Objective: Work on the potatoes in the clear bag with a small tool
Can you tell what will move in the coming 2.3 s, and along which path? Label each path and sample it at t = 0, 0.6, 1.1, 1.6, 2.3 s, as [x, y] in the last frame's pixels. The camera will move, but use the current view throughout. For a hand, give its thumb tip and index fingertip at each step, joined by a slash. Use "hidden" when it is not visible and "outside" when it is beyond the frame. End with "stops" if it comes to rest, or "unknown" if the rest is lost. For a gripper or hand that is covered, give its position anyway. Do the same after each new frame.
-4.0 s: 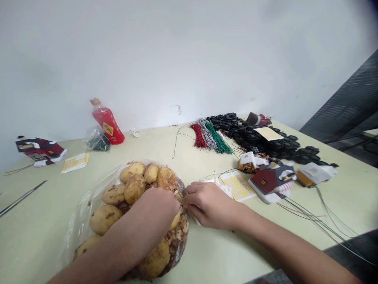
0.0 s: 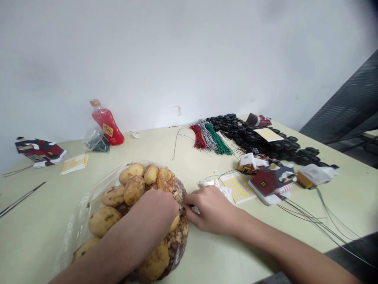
right hand: [188, 209]/[190, 214] [187, 210]/[189, 214] [189, 208]/[190, 213] [186, 205]/[188, 211] [183, 192]/[179, 195]

